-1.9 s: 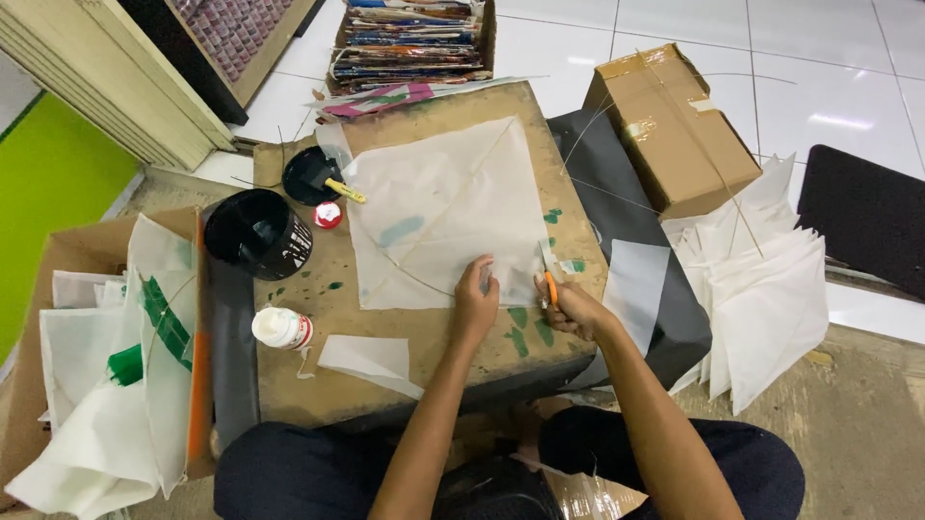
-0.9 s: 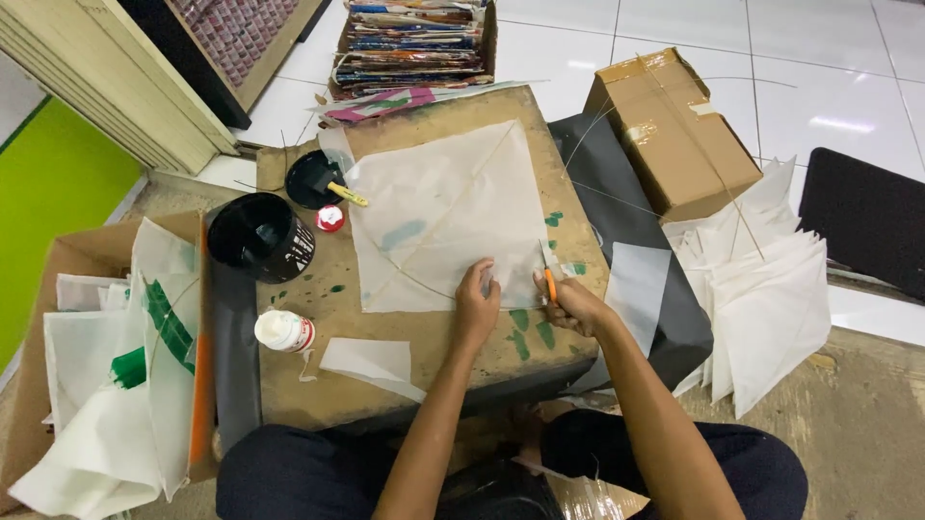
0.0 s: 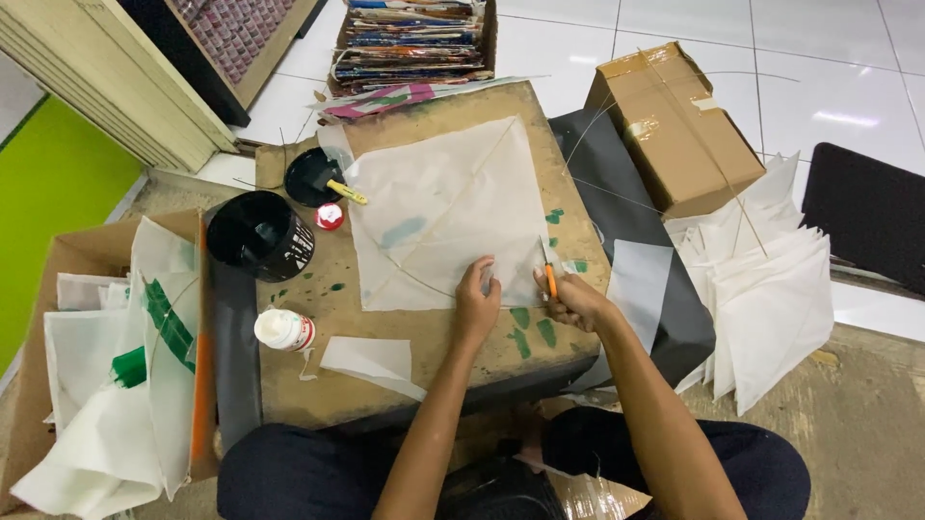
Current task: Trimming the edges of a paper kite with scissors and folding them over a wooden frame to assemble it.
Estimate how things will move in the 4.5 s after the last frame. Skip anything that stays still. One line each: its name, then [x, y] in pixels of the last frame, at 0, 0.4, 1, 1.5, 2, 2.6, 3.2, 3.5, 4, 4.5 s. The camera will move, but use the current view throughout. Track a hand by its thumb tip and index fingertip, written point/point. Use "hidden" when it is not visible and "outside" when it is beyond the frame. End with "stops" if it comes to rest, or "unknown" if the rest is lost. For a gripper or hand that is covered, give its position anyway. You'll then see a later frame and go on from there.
right hand: [535, 280]/[546, 294] [531, 275]/[542, 292] [532, 273]/[542, 291] [533, 279]/[541, 291] [529, 263]/[542, 286] [528, 257]/[542, 280] [534, 272]/[542, 290] [528, 280]/[536, 297] [523, 283]/[534, 303] [521, 287]/[531, 303]

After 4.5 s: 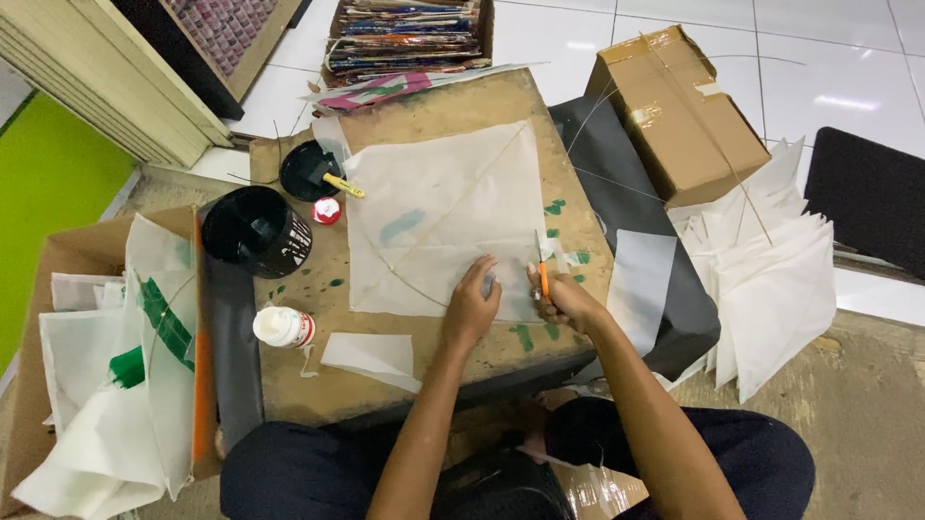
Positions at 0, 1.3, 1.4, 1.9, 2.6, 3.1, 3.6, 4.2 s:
right hand: [524, 281]/[534, 297] [529, 267]/[537, 290] [528, 269]/[537, 289] [526, 268]/[537, 288] [524, 269]/[537, 283] stops

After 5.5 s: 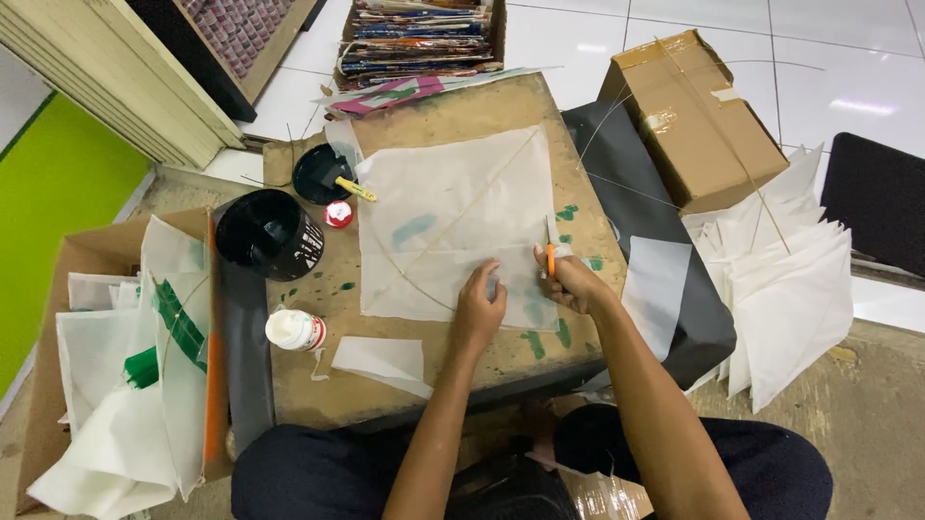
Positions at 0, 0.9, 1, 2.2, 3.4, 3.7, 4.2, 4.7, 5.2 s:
orange-handled scissors: [551, 253] [553, 248] [552, 246] [551, 243] [553, 236] stops
left hand: [499, 283]/[498, 264] [499, 284]/[499, 263] [499, 284]/[500, 264] [499, 283]/[499, 263] [499, 283]/[499, 263] [498, 283]/[498, 261] [476, 255]/[471, 242] [503, 224]/[505, 206] [507, 227]/[505, 209]
right hand: [530, 248]/[545, 273] [536, 246]/[545, 267] [533, 239]/[545, 266] [536, 241]/[547, 262] [536, 234]/[547, 256] stops

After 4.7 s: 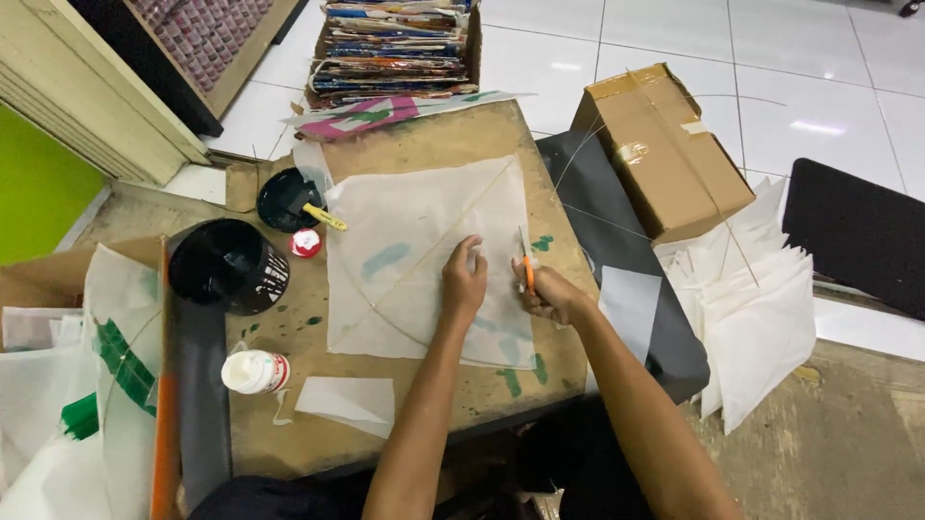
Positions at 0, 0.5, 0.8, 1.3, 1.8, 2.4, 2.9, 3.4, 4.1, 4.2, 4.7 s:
orange-handled scissors: [528, 266] [528, 265] [528, 263] [523, 258] [523, 257] [523, 254] [523, 249] [522, 246] stops
right hand: [511, 277]/[518, 286] [512, 282]/[521, 288] [513, 279]/[519, 282] [510, 274]/[516, 281] [508, 270]/[517, 279] [504, 262]/[515, 275] [505, 259]/[513, 272] [504, 248]/[515, 268] [506, 247]/[516, 264] [507, 249]/[517, 265] [507, 240]/[516, 263]

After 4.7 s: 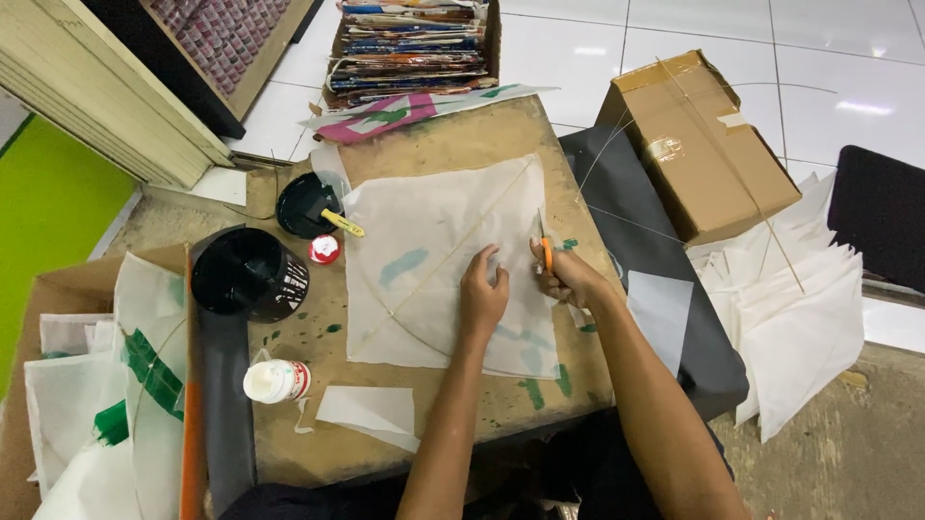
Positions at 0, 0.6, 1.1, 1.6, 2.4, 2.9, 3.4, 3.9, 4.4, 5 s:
orange-handled scissors: [546, 246] [544, 243] [543, 242] [543, 242] [543, 240] [576, 246] [575, 267] [563, 263] [550, 255] [547, 253]
right hand: [528, 244]/[538, 269] [526, 250]/[536, 264] [525, 247]/[537, 263] [534, 235]/[536, 260] [528, 234]/[536, 259] [560, 238]/[572, 263] [558, 266]/[583, 284] [543, 268]/[567, 290] [533, 254]/[547, 280] [531, 262]/[543, 279]

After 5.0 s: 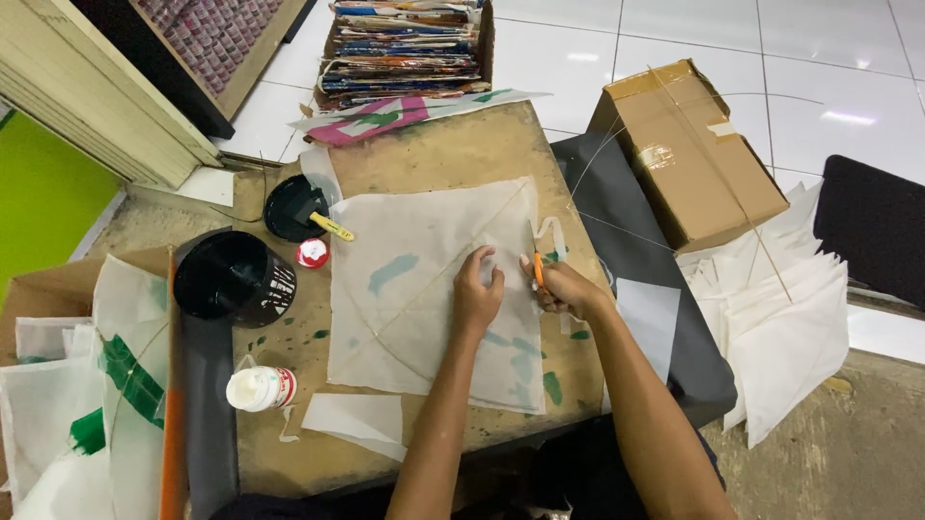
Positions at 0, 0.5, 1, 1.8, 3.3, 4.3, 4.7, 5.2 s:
right hand: [522, 270]/[533, 288] [526, 273]/[532, 286] [525, 271]/[532, 286] [524, 272]/[531, 283] [518, 264]/[533, 279] [515, 253]/[527, 272] stops

